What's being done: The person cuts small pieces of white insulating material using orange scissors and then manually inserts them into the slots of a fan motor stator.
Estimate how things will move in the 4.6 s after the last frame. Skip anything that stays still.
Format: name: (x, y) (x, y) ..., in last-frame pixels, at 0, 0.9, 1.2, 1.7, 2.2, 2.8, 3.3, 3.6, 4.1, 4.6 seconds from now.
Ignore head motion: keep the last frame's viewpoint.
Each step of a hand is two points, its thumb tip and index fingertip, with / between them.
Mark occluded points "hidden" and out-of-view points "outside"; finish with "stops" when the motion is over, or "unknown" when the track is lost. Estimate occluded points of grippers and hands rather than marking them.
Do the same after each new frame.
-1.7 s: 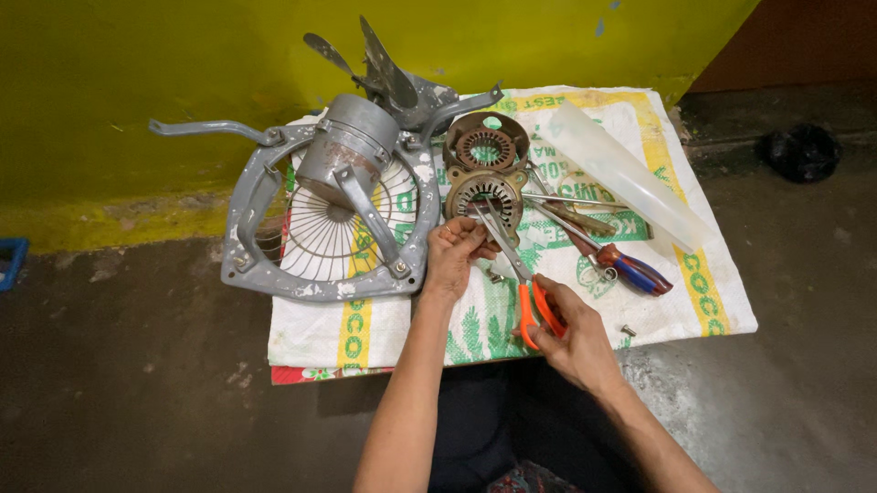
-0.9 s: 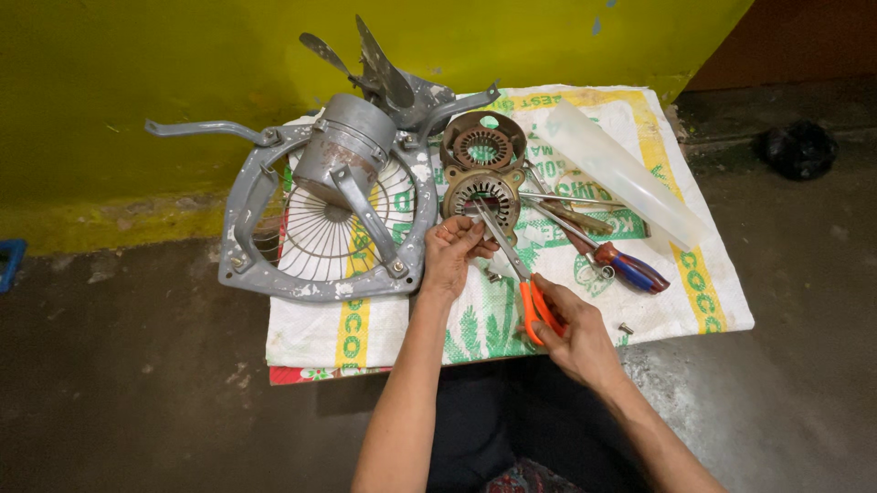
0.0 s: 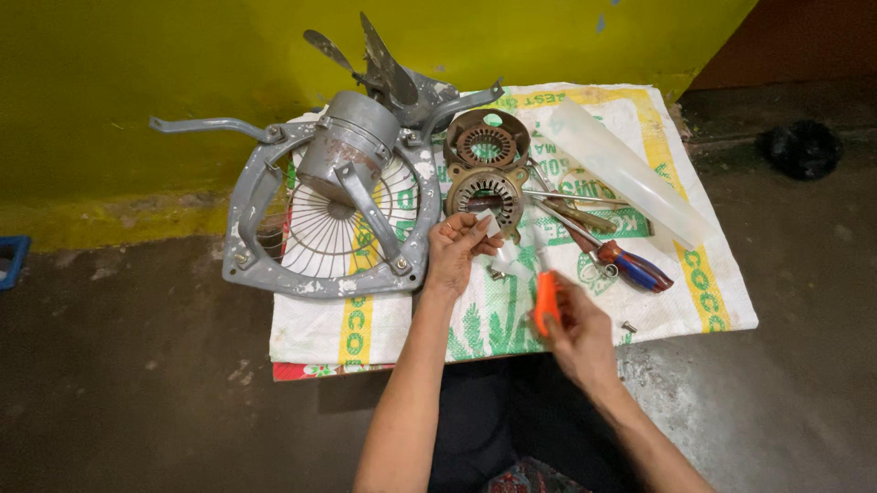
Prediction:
orange-handled scissors: (544, 274) (568, 220) (568, 220) (568, 220) (568, 220) (568, 220) (568, 220) (568, 220) (572, 238) (572, 239)
piece of white insulating film: (489, 225) (501, 241) (504, 239) (503, 237) (504, 234) (501, 238) (500, 237) (497, 238) (494, 234) (495, 230)
left hand: (485, 222)/(487, 224) (495, 232)/(491, 228) (496, 235)/(497, 229) (494, 227)/(493, 229) (493, 226)/(492, 229) (496, 232)/(497, 221) stops
right hand: (545, 315)/(553, 275) (520, 248)/(527, 231) (511, 241)/(505, 233) (512, 252)/(519, 218) (520, 248)/(522, 214) (522, 236)/(522, 219) (512, 242)/(513, 231) (524, 238)/(531, 227) (552, 271)/(570, 258) (564, 276)/(584, 249)

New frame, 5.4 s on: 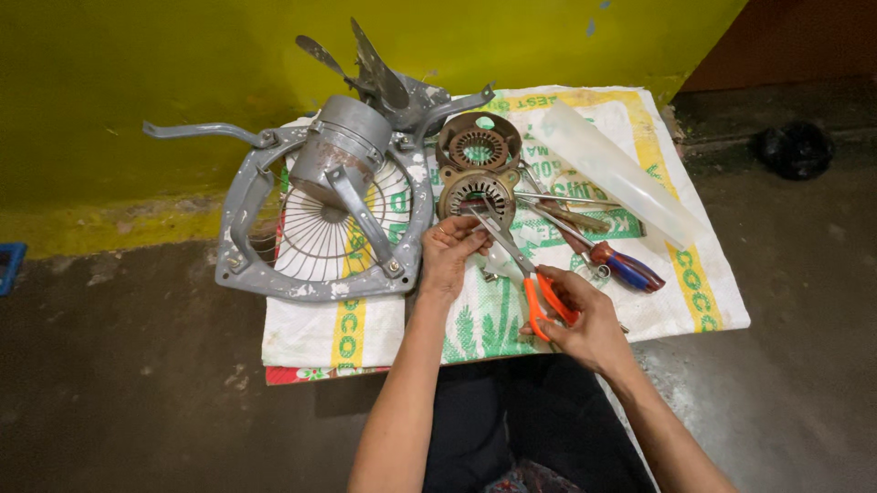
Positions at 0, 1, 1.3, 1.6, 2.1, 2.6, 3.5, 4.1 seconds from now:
right hand: (536, 323)/(542, 270) (538, 317)/(538, 268) (538, 314)/(539, 268) (540, 313)/(540, 268) (544, 314)/(540, 271) (552, 309)/(554, 273) (541, 321)/(545, 275) (536, 316)/(535, 271)

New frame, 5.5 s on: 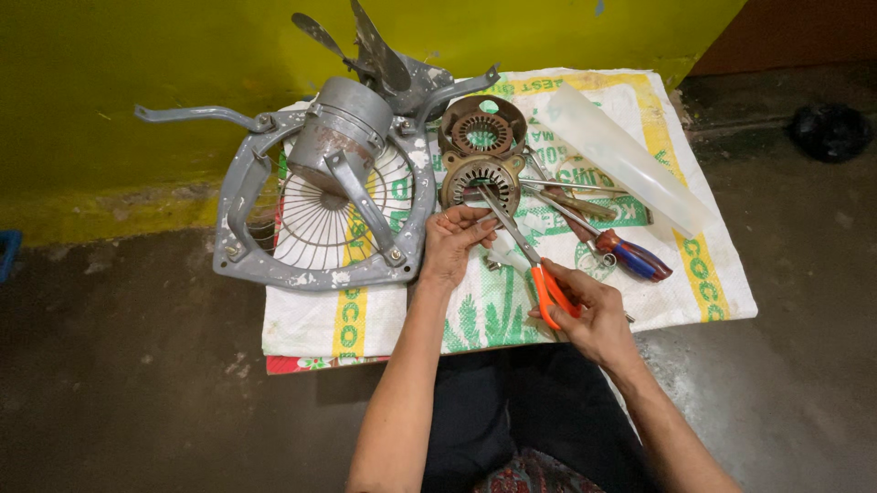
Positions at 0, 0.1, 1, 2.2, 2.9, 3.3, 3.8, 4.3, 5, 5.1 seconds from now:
orange-handled scissors: (536, 264) (535, 264) (560, 205) stops
left hand: (490, 225)/(489, 213) (490, 225)/(489, 214) (493, 223)/(489, 218) (494, 224)/(500, 221) (500, 231)/(498, 228) (498, 232)/(497, 229) (498, 234)/(496, 232) stops
right hand: (548, 307)/(544, 264) (547, 308)/(545, 266) (522, 235)/(537, 217) (511, 224)/(511, 224) (511, 227)/(508, 230) stops

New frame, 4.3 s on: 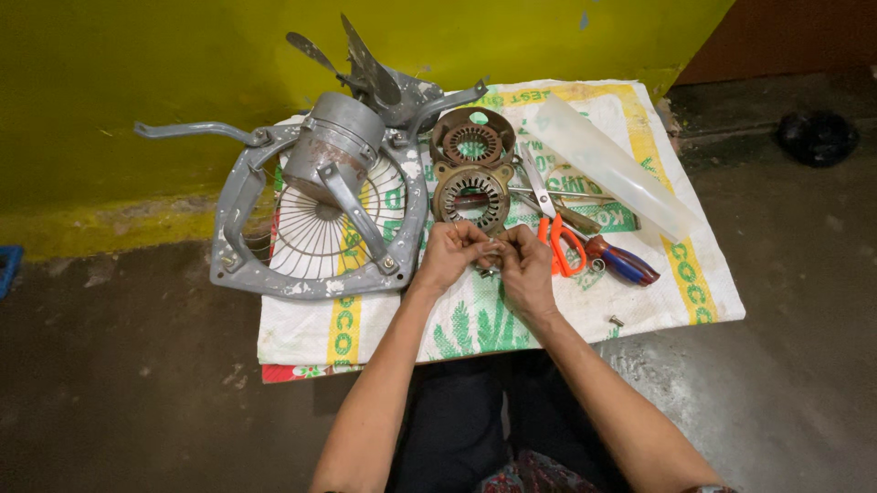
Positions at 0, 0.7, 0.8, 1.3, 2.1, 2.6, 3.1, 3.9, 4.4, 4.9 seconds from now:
left hand: (493, 244)/(490, 244) (493, 244)/(487, 246) (491, 244)/(488, 247) (489, 245)/(488, 243) (489, 240)/(490, 236) (485, 229)/(487, 233) (478, 230)/(475, 233) (486, 236)/(483, 242) (487, 231)/(484, 232) (482, 235)/(478, 242)
right hand: (500, 241)/(494, 246) (501, 236)/(494, 238) (500, 237)/(495, 240) (500, 240)/(500, 244) (509, 231)/(509, 233) (499, 234)/(500, 237) (485, 246)/(483, 249) (487, 247)/(488, 249) stops

